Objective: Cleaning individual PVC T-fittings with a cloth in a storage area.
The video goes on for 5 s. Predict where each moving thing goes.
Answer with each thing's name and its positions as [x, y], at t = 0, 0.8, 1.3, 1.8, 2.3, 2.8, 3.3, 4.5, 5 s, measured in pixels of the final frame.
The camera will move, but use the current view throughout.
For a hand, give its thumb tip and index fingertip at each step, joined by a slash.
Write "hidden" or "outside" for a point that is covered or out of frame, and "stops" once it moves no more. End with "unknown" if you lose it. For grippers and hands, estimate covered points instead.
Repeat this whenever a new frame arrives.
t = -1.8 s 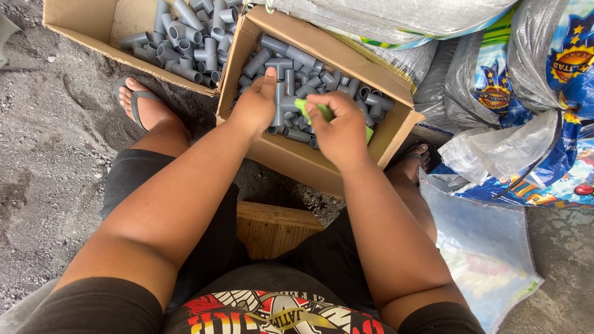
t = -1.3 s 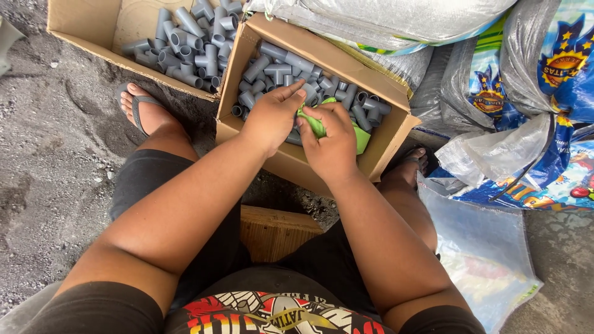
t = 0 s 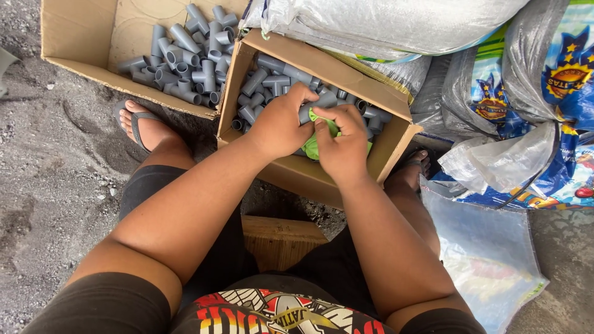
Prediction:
green cloth: [320, 137] [317, 141] [333, 135] [309, 134] [311, 134] [313, 134] [345, 140] [324, 134] [324, 136]
gray PVC T-fitting: [316, 105] [307, 118] [300, 116] [293, 114] [297, 114] [293, 114] [288, 120] [293, 119] [294, 123]
left hand: [316, 121]/[314, 97] [317, 126]/[322, 102] [304, 124]/[306, 91] [298, 116]/[294, 101] [299, 123]/[294, 107] [296, 120]/[293, 105] [296, 126]/[290, 116] [296, 124]/[295, 114] [299, 130]/[296, 115]
right hand: [321, 117]/[315, 107] [320, 115]/[328, 102] [304, 119]/[303, 111] [311, 111]/[309, 95] [320, 111]/[317, 97] [308, 116]/[305, 103] [295, 120]/[294, 104] [290, 124]/[301, 102] [290, 128]/[299, 105]

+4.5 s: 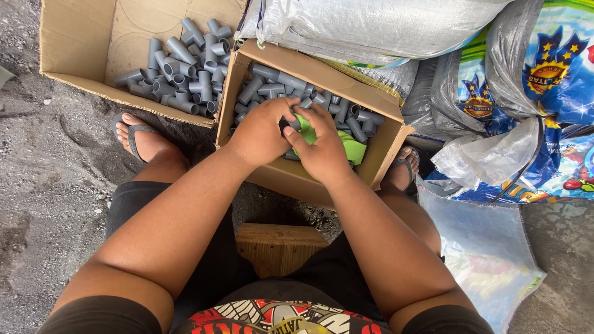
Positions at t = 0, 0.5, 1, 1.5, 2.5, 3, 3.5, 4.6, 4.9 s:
green cloth: [320, 137] [320, 139] [314, 141] [323, 143] [317, 139] [323, 146] [312, 148] [321, 163] [331, 166]
gray PVC T-fitting: [290, 124] [291, 128] [293, 129] [296, 130] [296, 123] [291, 121] [281, 124] [291, 139] [290, 140]
left hand: [292, 129]/[291, 119] [296, 134]/[292, 120] [298, 136]/[296, 125] [302, 136]/[298, 124] [300, 130]/[296, 120] [296, 124]/[287, 110] [287, 123]/[277, 115] [301, 140]/[293, 131] [294, 137]/[287, 131]
right hand: [287, 129]/[296, 108] [287, 133]/[295, 110] [297, 137]/[304, 111] [296, 141]/[305, 113] [302, 129]/[310, 104] [288, 149]/[300, 111] [289, 143]/[301, 110] [301, 162]/[307, 123] [303, 164]/[310, 124]

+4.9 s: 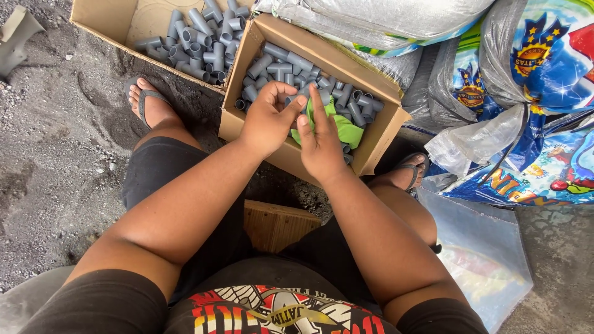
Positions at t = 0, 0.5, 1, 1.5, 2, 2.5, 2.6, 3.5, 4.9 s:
green cloth: [329, 123] [343, 130] [336, 122] [316, 122] [313, 121] [317, 124] [319, 123] [325, 111] [343, 112]
gray PVC T-fitting: [293, 102] [309, 115] [319, 106] [322, 95] [314, 89] [322, 92] [327, 92] [308, 98] [305, 91]
left hand: [297, 98]/[291, 94] [316, 127]/[309, 107] [316, 136]/[312, 103] [311, 219]/[327, 173] unknown
right hand: [303, 116]/[313, 83] [319, 100]/[321, 86] [323, 103]/[340, 69] [329, 91]/[339, 71] [322, 87]/[330, 67] [329, 89]/[339, 70] [332, 91]/[342, 72] [326, 84]/[338, 63] [300, 105]/[313, 74]

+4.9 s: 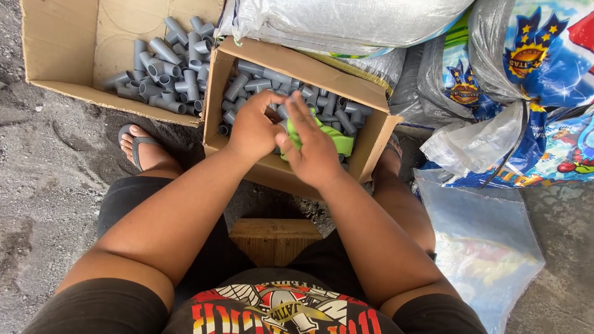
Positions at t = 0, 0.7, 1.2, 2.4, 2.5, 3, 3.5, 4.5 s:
green cloth: [323, 137] [304, 134] [304, 137] [296, 125] [292, 119] [296, 122] [293, 129] [289, 114]
left hand: [288, 122]/[285, 97] [276, 120]/[287, 92] [293, 115]/[293, 93] [286, 109]/[289, 94] [278, 99]/[282, 87] [277, 114]/[285, 89] [288, 116]/[288, 90] [296, 125]/[298, 96]
right hand: [276, 139]/[285, 100] [283, 125]/[301, 92] [282, 128]/[298, 86] [284, 129]/[299, 88] [293, 118]/[295, 92] [288, 125]/[284, 108] [302, 116]/[300, 112] [299, 115]/[292, 101]

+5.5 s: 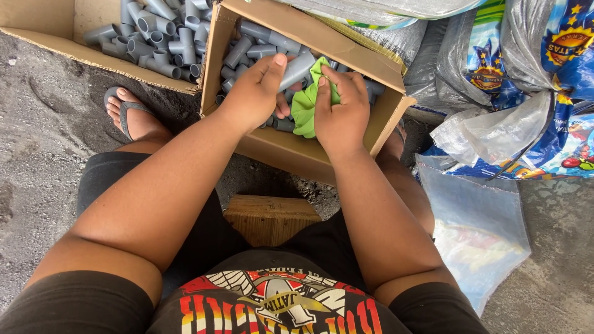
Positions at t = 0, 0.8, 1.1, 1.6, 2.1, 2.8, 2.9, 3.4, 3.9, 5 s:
gray PVC T-fitting: [295, 71] [299, 70] [294, 69] [288, 63] [289, 72] [288, 81] [287, 79] [302, 88] [299, 73] [291, 67]
left hand: [282, 57]/[295, 62] [296, 66]/[299, 87] [286, 62]/[291, 78] [278, 59]/[288, 60] [280, 68]/[276, 44] [274, 67]/[279, 50] [274, 66]/[278, 51] [290, 71]/[295, 68] [297, 81]/[286, 82] [292, 77]/[283, 63]
right hand: [323, 82]/[323, 67] [310, 89]/[310, 77] [302, 92]/[309, 70] [289, 100]/[295, 78] [305, 85]/[308, 74] [308, 83]/[301, 68] [308, 87]/[301, 65] [293, 99]/[304, 73] [305, 88]/[307, 102] [305, 87]/[302, 74]

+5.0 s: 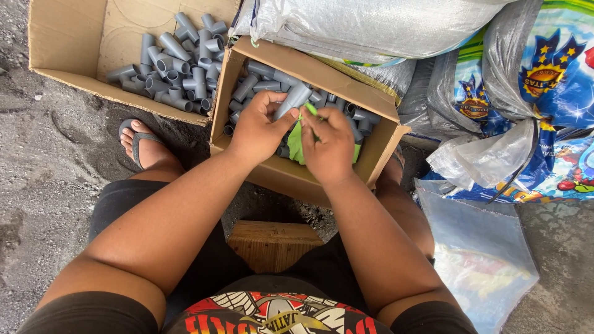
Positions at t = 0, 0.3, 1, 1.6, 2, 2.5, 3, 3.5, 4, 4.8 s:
green cloth: [300, 136] [298, 134] [298, 133] [302, 139] [301, 140] [313, 131] [313, 140] [313, 135] [304, 140] [300, 142]
gray PVC T-fitting: [292, 101] [292, 102] [286, 121] [290, 122] [287, 127] [285, 122] [294, 122] [294, 114] [295, 119] [292, 127]
left hand: [293, 109]/[285, 98] [296, 116]/[286, 98] [298, 123]/[295, 102] [293, 126]/[291, 112] [290, 129]/[286, 115] [291, 129]/[286, 108] [291, 111]/[285, 112] [285, 104]/[289, 111] [299, 119]/[293, 112] [295, 113]/[296, 106]
right hand: [305, 119]/[303, 107] [307, 119]/[306, 101] [301, 122]/[293, 113] [310, 117]/[306, 110] [305, 124]/[301, 119] [293, 132]/[294, 113] [288, 136]/[298, 105] [283, 140]/[304, 102] [301, 126]/[307, 111] [306, 123]/[296, 111]

